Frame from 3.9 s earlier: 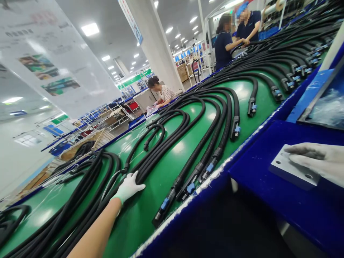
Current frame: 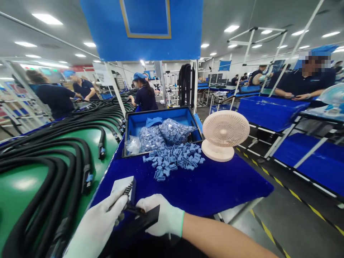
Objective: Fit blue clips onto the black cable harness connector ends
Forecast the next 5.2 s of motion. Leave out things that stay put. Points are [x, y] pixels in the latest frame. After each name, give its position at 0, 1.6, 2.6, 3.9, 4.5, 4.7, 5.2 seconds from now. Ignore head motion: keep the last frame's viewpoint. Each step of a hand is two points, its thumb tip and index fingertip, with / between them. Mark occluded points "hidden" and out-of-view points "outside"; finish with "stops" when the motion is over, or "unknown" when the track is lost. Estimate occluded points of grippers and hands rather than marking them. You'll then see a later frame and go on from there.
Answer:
black corrugated cable harness: [110, 244] [32, 248] [76, 139] outside outside stops
yellow-handled pliers: [135, 210] [172, 197] stops
blue plastic clip: hidden hidden [171, 171] outside hidden hidden hidden
right hand: [142, 224]/[143, 218] [135, 253]/[135, 221] [170, 175]/[168, 172] [115, 197]/[115, 192] [117, 196]/[116, 192] [118, 197]/[116, 193] [120, 199]/[119, 196]

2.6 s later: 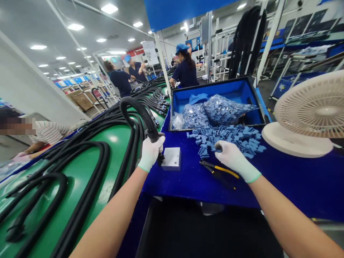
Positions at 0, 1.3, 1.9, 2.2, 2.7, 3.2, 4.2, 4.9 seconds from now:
black corrugated cable harness: [139, 108] [70, 146] [98, 223] [98, 223] [98, 223] hidden hidden hidden
black corrugated cable harness: hidden hidden hidden outside [72, 250] [74, 192] [124, 171] [127, 170]
yellow-handled pliers: [218, 171] [218, 171] [218, 171] [218, 171] [218, 171] [218, 171] hidden [181, 175]
blue plastic clip: [218, 149] [77, 219] outside outside outside hidden hidden hidden
left hand: [165, 137]/[164, 135] [83, 179]/[86, 169] outside outside outside [90, 210]/[95, 217] [169, 170]/[169, 164] [173, 164]/[176, 158]
right hand: [216, 152]/[213, 149] [167, 158]/[167, 154] [169, 157]/[167, 154] [169, 158]/[167, 155] [171, 161]/[170, 158] outside/[126, 223] unknown

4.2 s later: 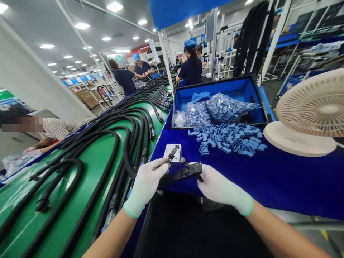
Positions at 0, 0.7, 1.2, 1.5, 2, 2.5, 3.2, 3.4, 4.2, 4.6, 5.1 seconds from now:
black corrugated cable harness: [128, 163] [131, 162] [132, 165] [129, 160] [133, 168] [132, 175] [132, 118] [140, 110] [141, 107] [82, 216] [93, 216]
yellow-handled pliers: hidden [181, 169] [188, 161] [192, 158] [211, 167] stops
blue plastic clip: hidden hidden hidden hidden hidden hidden [208, 150] [207, 150] [162, 148] outside outside
left hand: [170, 164]/[170, 159] [174, 158]/[177, 153] [180, 156]/[183, 150] [178, 151]/[181, 147] [183, 174]/[191, 172] [187, 179]/[183, 156] [160, 136]/[158, 133] [166, 132]/[165, 130] [163, 135]/[162, 135] [68, 241]/[67, 231] outside

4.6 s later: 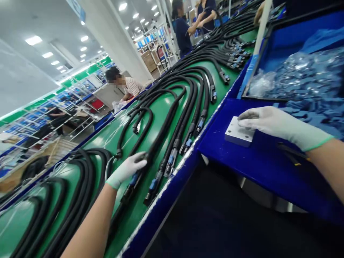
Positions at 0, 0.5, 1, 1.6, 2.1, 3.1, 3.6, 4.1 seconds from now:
black corrugated cable harness: [153, 149] [160, 153] hidden hidden hidden hidden hidden hidden
black corrugated cable harness: hidden [113, 131] [156, 92] [186, 93] [195, 136] [203, 127] [229, 148] [232, 153]
yellow-handled pliers: [322, 163] [322, 163] [322, 163] [322, 163] [300, 151] [262, 146] [254, 143] [305, 158]
blue plastic clip: [133, 180] [139, 195] hidden hidden hidden hidden hidden hidden
left hand: [145, 160]/[144, 153] [112, 153]/[113, 155] [175, 115]/[163, 100] [207, 135]/[197, 116] [239, 155]/[239, 148] [259, 134]/[260, 129] [276, 128]/[283, 118] [272, 129]/[273, 123]
right hand: [241, 123]/[239, 120] [220, 135]/[219, 131] [211, 181]/[202, 158] [241, 192]/[229, 163] [314, 168]/[318, 167] [282, 162]/[267, 158] [261, 150]/[259, 152] [290, 183]/[285, 147]

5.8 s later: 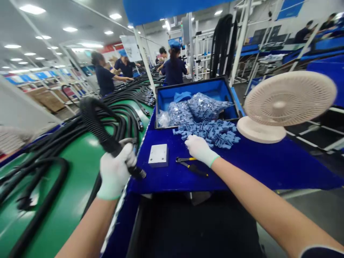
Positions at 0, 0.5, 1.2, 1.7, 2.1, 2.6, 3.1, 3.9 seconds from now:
black corrugated cable harness: [96, 125] [123, 111] [131, 112] [134, 110] [99, 121] [78, 239] [82, 224] hidden
black corrugated cable harness: hidden hidden hidden hidden hidden outside outside [78, 171]
blue plastic clip: hidden [188, 145] [176, 152] [148, 148] [108, 176] outside outside hidden
left hand: [133, 144]/[132, 140] [149, 134]/[147, 132] [148, 135]/[148, 133] [149, 136]/[148, 132] [103, 153]/[104, 148] outside outside [96, 194]/[87, 181]
right hand: [190, 146]/[188, 147] [187, 148]/[183, 142] [179, 152]/[179, 152] [149, 153]/[152, 155] [149, 156]/[149, 155] unknown

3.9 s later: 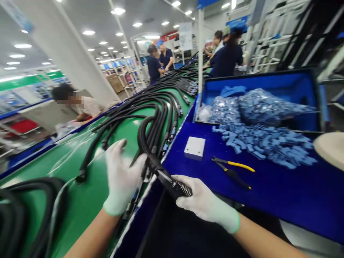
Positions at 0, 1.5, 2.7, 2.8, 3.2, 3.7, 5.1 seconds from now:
black corrugated cable harness: [142, 138] [158, 145] [165, 142] [163, 141] [165, 140] [166, 154] [160, 114]
yellow-handled pliers: [231, 168] [210, 162] [219, 164] [226, 164] [273, 166] stops
left hand: [151, 160]/[147, 148] [198, 159]/[202, 154] [209, 151]/[209, 147] [210, 150]/[210, 147] [212, 152]/[214, 146] [214, 171]/[223, 167] [186, 130]/[183, 127]
right hand: [177, 206]/[166, 181] [216, 179]/[206, 175] [216, 175]/[215, 173] unknown

